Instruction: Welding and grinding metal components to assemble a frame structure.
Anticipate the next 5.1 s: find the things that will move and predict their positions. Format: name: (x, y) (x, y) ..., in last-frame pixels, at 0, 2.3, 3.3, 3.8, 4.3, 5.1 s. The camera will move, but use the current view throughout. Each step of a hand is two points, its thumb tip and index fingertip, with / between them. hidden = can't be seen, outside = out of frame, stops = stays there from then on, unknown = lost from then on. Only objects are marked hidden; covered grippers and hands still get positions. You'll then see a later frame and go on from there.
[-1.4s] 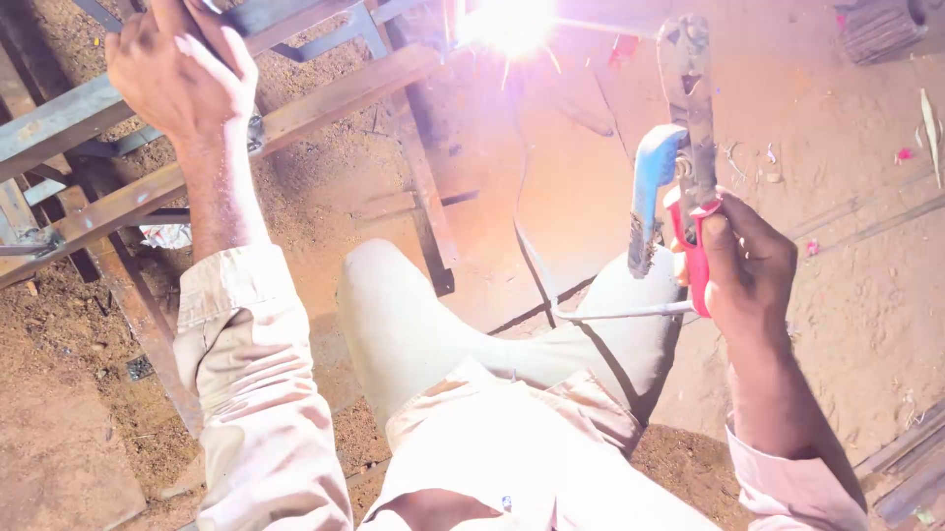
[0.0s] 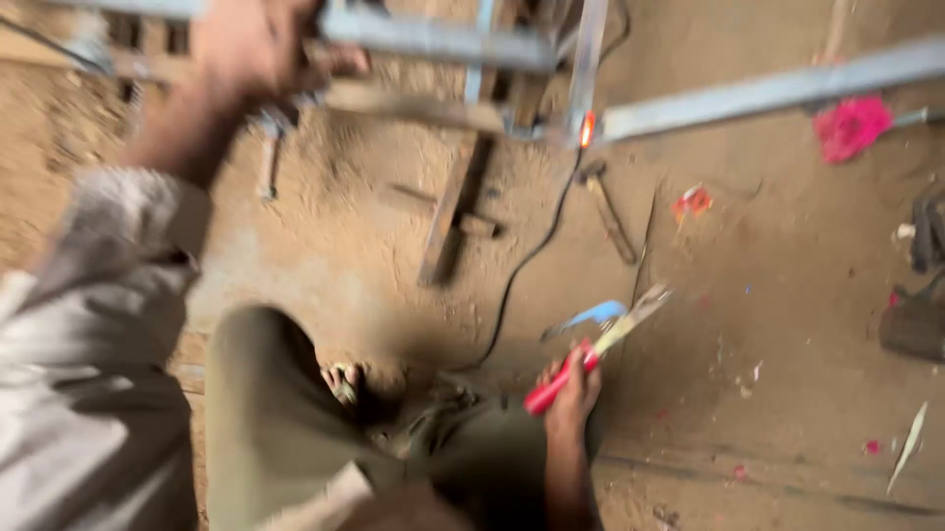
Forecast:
red-handled welding electrode holder: (591, 355) outside outside outside outside outside
right hand: (582, 350)/(580, 336) outside outside outside outside outside

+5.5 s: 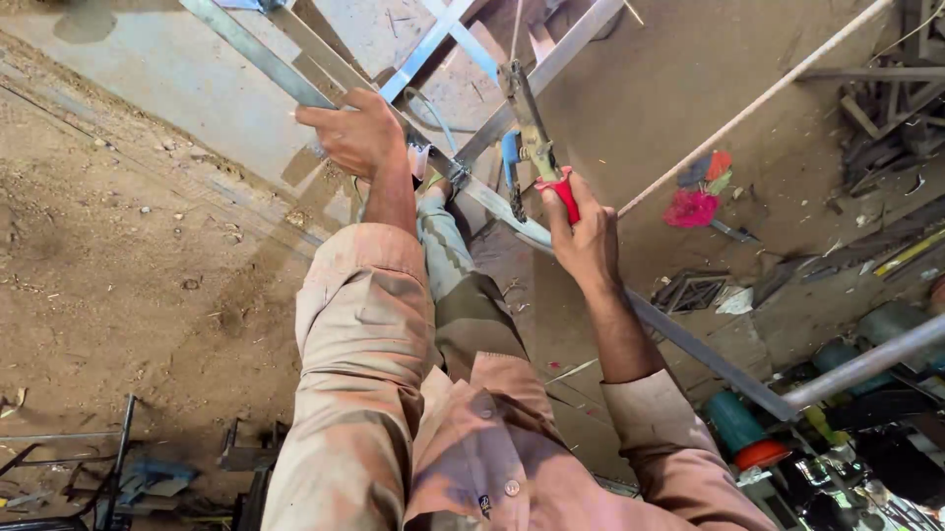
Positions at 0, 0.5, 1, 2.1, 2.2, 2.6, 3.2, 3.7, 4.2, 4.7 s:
red-handled welding electrode holder: (552, 180) (555, 180) (555, 182) (558, 181) (558, 181) (557, 180) (565, 181) (556, 179) (556, 180) (570, 307)
right hand: (548, 190)/(553, 175) (547, 191)/(552, 175) (551, 192)/(563, 171) (554, 191)/(562, 174) (554, 191)/(563, 175) (554, 193)/(568, 173) (561, 193)/(564, 176) (554, 191)/(557, 176) (553, 191)/(560, 174) (547, 325)/(576, 298)

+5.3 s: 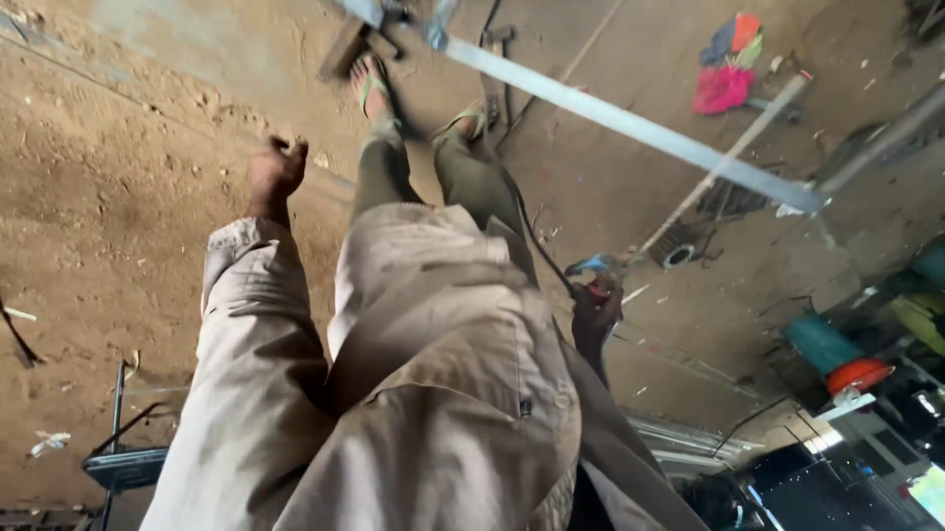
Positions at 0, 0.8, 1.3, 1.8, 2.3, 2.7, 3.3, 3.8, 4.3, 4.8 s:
red-handled welding electrode holder: (602, 286) (796, 302) (944, 199) outside outside outside outside outside outside outside
left hand: (309, 148)/(283, 147) (798, 232)/(794, 175) (810, 194)/(797, 153) outside outside outside outside outside outside outside
right hand: (578, 291)/(596, 289) (896, 318)/(909, 322) outside unknown

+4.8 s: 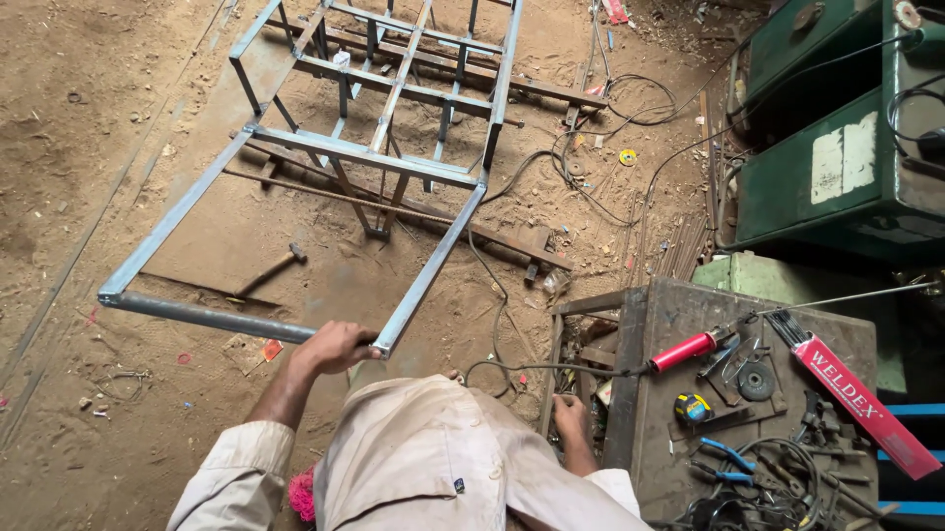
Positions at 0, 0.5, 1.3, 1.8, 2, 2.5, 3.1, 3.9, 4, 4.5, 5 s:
left hand: (380, 355)/(378, 345) (397, 357)/(377, 351) (391, 342)/(376, 342) (394, 353)/(376, 343) (389, 344)/(378, 344) (374, 330)/(374, 334) (369, 333)/(378, 330) (369, 342)/(372, 336) (376, 349)/(375, 335) (383, 371)/(367, 336) (381, 372)/(368, 338)
right hand: (554, 393)/(559, 397) (551, 401)/(552, 404) (547, 408)/(548, 412) (544, 411)/(543, 414) (543, 410)/(543, 413) (543, 408)/(543, 410) (544, 404)/(544, 407) stops

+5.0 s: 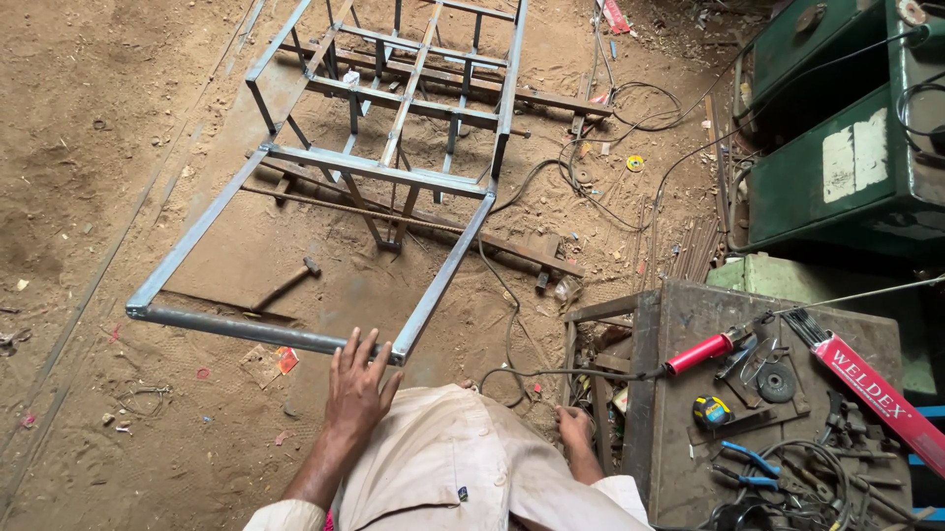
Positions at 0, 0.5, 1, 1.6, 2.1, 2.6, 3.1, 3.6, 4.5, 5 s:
left hand: (400, 378)/(386, 345) (399, 379)/(386, 349) (405, 371)/(390, 342) (401, 372)/(386, 345) (393, 356)/(388, 348) (396, 348)/(388, 349) (397, 342)/(389, 349) (389, 348)/(388, 343) (386, 343)/(381, 345) (211, 335)/(191, 347)
right hand: (557, 405)/(558, 408) (560, 406)/(561, 410) (556, 402)/(559, 405) (556, 403)/(558, 406) (555, 406)/(557, 409) (554, 408)/(556, 411) (552, 406)/(555, 410) (555, 401)/(556, 406) (554, 398)/(558, 400) (494, 376)/(494, 380)

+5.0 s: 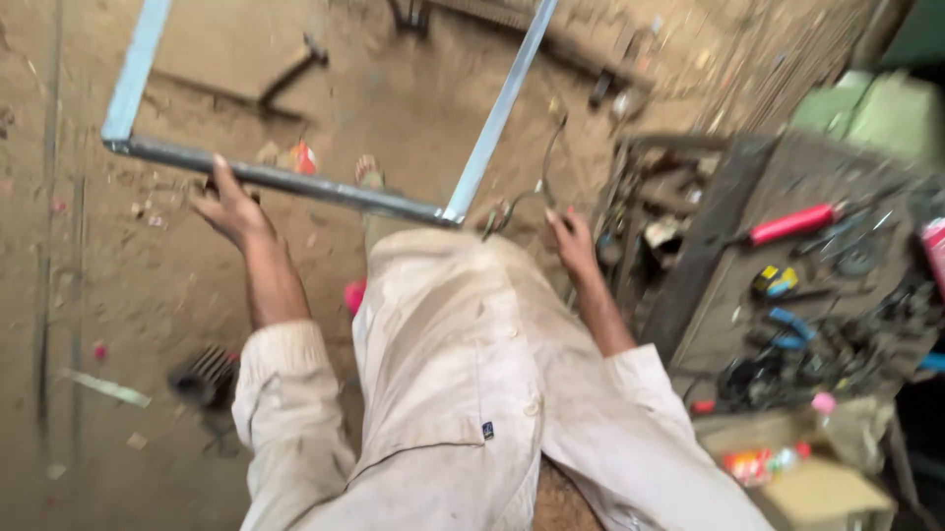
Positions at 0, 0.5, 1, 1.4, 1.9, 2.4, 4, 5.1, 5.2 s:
left hand: (218, 155)/(198, 164) (175, 126)/(202, 152) (15, 34)/(55, 64) (52, 55)/(64, 73) (185, 85)/(191, 49) outside outside unknown
right hand: (549, 215)/(546, 216) (475, 205)/(464, 201) (330, 160)/(324, 158) (320, 170)/(333, 167) (448, 228)/(475, 217) (629, 471)/(623, 429) (790, 162)/(819, 169) outside outside

